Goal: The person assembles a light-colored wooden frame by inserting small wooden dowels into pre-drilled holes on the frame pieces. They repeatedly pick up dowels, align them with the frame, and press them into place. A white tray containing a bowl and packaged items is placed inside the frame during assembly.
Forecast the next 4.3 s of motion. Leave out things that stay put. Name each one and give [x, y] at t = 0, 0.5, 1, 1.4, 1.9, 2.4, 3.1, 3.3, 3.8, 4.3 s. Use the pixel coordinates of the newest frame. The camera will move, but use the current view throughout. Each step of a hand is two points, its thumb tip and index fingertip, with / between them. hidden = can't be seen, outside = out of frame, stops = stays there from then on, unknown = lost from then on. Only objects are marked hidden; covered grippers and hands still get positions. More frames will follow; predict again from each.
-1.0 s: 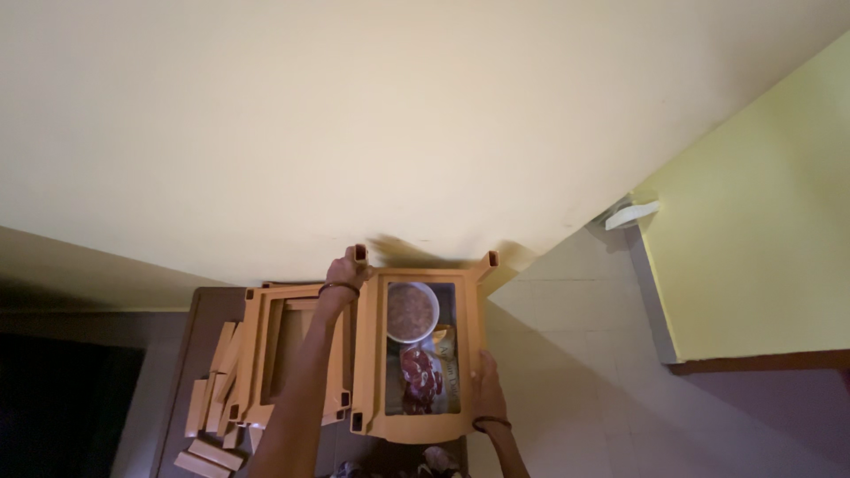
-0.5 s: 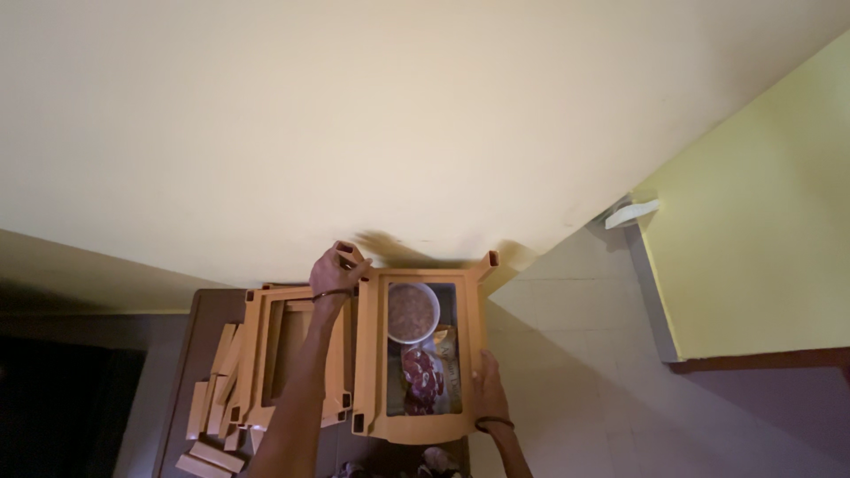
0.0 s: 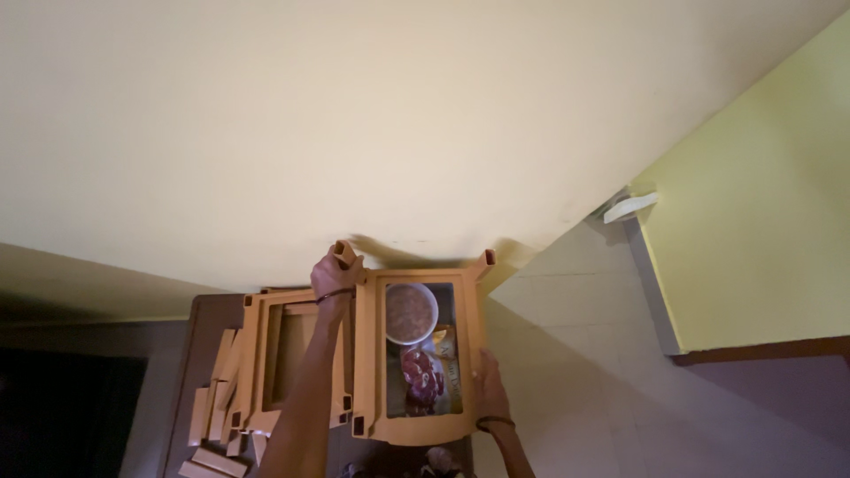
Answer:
orange square tube leg: [344, 254] [357, 265] [357, 261] hidden hidden hidden [359, 263] stops
left hand: [362, 257]/[345, 250] [365, 262]/[355, 260] [373, 273]/[346, 253] [380, 256]/[370, 239] [368, 243]/[373, 242] [367, 244]/[373, 239] [350, 330]/[339, 306] [357, 381]/[352, 354] [375, 417]/[358, 389] [396, 434]/[365, 393]
right hand: [476, 369]/[485, 349] [475, 368]/[484, 349] [475, 368]/[484, 348] [475, 368]/[484, 347] [474, 368]/[482, 346] [475, 368]/[484, 347] [471, 362]/[481, 338] [470, 361]/[482, 337] [468, 388]/[476, 358] [479, 397]/[476, 368]

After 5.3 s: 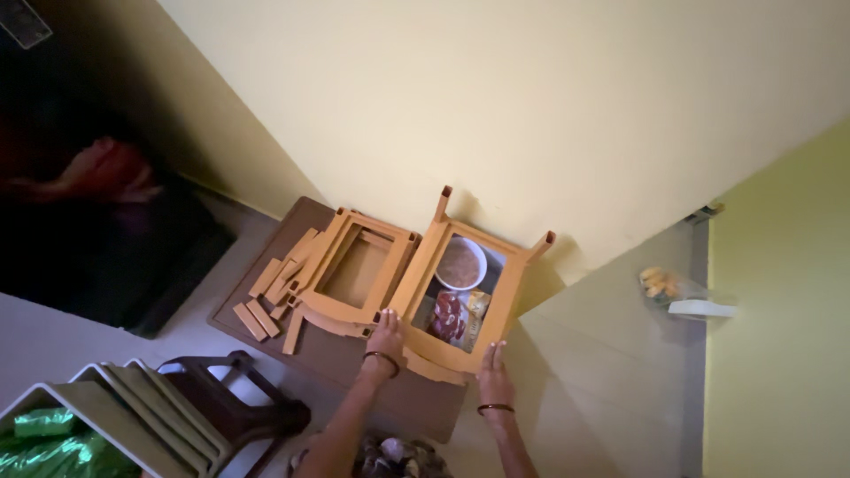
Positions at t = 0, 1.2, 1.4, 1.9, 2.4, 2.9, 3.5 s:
orange square tube leg: [292, 332] [292, 332] [292, 332] [296, 342] [304, 365] [339, 370] [427, 352]
left hand: [407, 359]/[397, 319] [291, 374]/[288, 365] [287, 373]/[284, 367] [295, 362]/[289, 354] [311, 384]/[303, 381] [349, 390]/[335, 384] [424, 381]/[414, 360]
right hand: [478, 367]/[494, 335] [315, 387]/[312, 374] [309, 386]/[308, 372] [309, 388]/[310, 377] [327, 387]/[326, 377] [361, 396]/[360, 382] [425, 366]/[429, 354]

